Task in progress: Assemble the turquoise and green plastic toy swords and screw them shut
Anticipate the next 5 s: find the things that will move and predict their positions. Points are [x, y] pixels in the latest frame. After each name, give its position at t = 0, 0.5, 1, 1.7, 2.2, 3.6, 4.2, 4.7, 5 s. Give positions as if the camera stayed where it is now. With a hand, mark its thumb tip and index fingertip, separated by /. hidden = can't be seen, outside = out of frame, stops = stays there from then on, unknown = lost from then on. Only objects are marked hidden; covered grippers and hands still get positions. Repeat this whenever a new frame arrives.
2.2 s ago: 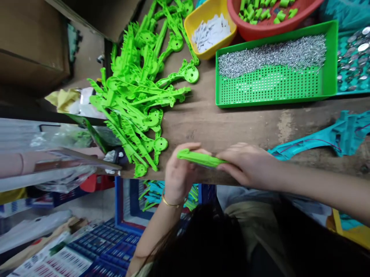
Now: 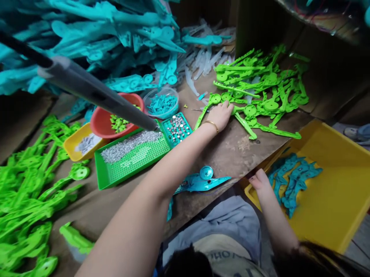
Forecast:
green limb lower shell: hidden [231, 122] [222, 169] [196, 164] [211, 160] [202, 164] [210, 154] [212, 152] [213, 152]
left hand: [226, 112]/[231, 109] [221, 114]/[221, 110] [203, 177]/[204, 169] [183, 178]/[180, 179] [205, 178]/[205, 168] [206, 171]/[204, 174] [207, 161]/[211, 160] [210, 165]/[214, 161] [210, 165]/[214, 162]

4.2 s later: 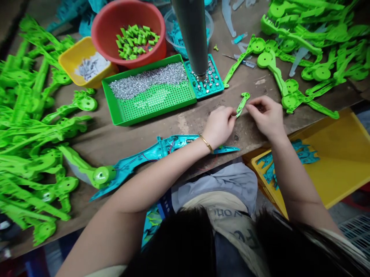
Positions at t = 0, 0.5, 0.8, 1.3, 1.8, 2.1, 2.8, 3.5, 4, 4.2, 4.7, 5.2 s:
green limb lower shell: [239, 111] [238, 110] [238, 110] [239, 109] [231, 118] [230, 118] [230, 117] [226, 125] [226, 124] [226, 123] [226, 125] [228, 123]
left hand: [234, 117]/[237, 117] [234, 123]/[236, 121] [234, 124]/[236, 122] [235, 124]/[237, 120] [221, 125]/[226, 119] [224, 123]/[228, 121] [224, 126]/[228, 127] [219, 134]/[220, 132] [220, 135]/[222, 131] [219, 136]/[222, 131] [220, 136]/[221, 134] [223, 136]/[226, 131]
right hand: [247, 108]/[247, 108] [242, 106]/[242, 107] [242, 106]/[243, 108] [246, 118]/[239, 109] [242, 116]/[236, 108] [234, 121]/[230, 118] [231, 129]/[226, 124] [227, 134]/[224, 132] [227, 130]/[227, 132] [226, 129]/[226, 131] [231, 137]/[224, 130] [232, 125]/[230, 126]

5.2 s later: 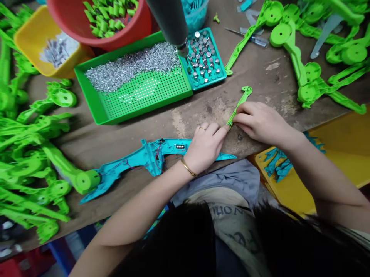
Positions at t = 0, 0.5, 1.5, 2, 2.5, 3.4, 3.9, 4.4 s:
right hand: [236, 123]/[234, 124] [235, 120]/[235, 121] [235, 120]/[234, 121] [238, 113]/[233, 106] [242, 112]/[241, 109] [243, 108]/[242, 109] [248, 115]/[240, 109] [237, 118]/[236, 116]

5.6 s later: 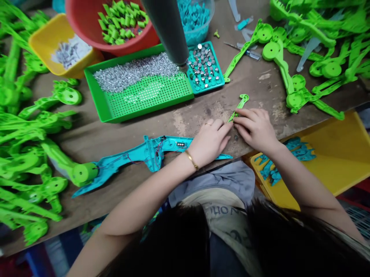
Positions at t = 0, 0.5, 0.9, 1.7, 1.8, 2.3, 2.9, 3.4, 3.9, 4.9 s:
turquoise sword body with wires: [151, 152] [151, 152] [151, 152] [151, 152] [151, 152] [151, 152] [151, 152] [151, 152] [151, 152] [143, 154]
green limb lower shell: [232, 118] [228, 125] [228, 125] [227, 124] [228, 123] [228, 121] [229, 121] [229, 120] [229, 122] [227, 124]
left hand: [228, 137]/[230, 126] [217, 141]/[216, 135] [222, 140]/[220, 137] [219, 136]/[219, 136] [218, 138]/[219, 134] [214, 146]/[209, 142] [216, 142]/[217, 141] [205, 141]/[209, 139] [190, 147]/[197, 142] [179, 143]/[189, 145]
right hand: [237, 126]/[232, 121] [227, 135]/[225, 132] [227, 132]/[227, 132] [229, 138]/[223, 130] [227, 136]/[221, 130] [222, 139]/[217, 135] [223, 137]/[219, 134] [219, 138]/[221, 137] [217, 137]/[217, 132] [195, 145]/[195, 145]

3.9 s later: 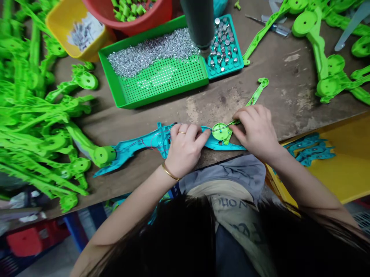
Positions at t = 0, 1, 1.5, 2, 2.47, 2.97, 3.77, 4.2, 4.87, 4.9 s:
green limb lower shell: [246, 110] [243, 112] [241, 116] [247, 103] [239, 119] [239, 119] [243, 121] [242, 119] [243, 115] [243, 115]
translucent blade insert: hidden hidden hidden hidden hidden hidden [260, 116] [251, 117] stops
left hand: [202, 136]/[209, 131] [191, 131]/[200, 134] [189, 129]/[202, 135] [197, 143]/[201, 136] [204, 148]/[203, 138] [216, 147]/[212, 134] [244, 158]/[230, 132] [243, 156]/[229, 132] [237, 155]/[236, 136] [236, 154]/[236, 136]
right hand: [231, 127]/[231, 121] [207, 135]/[206, 134] [205, 133]/[204, 133] [217, 121]/[215, 118] outside unknown

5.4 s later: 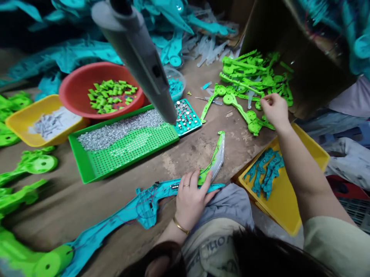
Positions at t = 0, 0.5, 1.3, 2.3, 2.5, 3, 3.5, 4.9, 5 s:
green limb cover shell: hidden hidden [236, 140] [295, 102] [308, 94] [248, 146] [218, 163] [215, 162] [215, 163]
left hand: [215, 188]/[211, 173] [211, 186]/[209, 172] [204, 186]/[204, 174] [212, 188]/[209, 173] [215, 189]/[211, 172] [201, 195]/[199, 185] [205, 197]/[193, 182] stops
right hand: [261, 102]/[261, 101] [252, 107]/[258, 100] [235, 150]/[230, 134] unknown

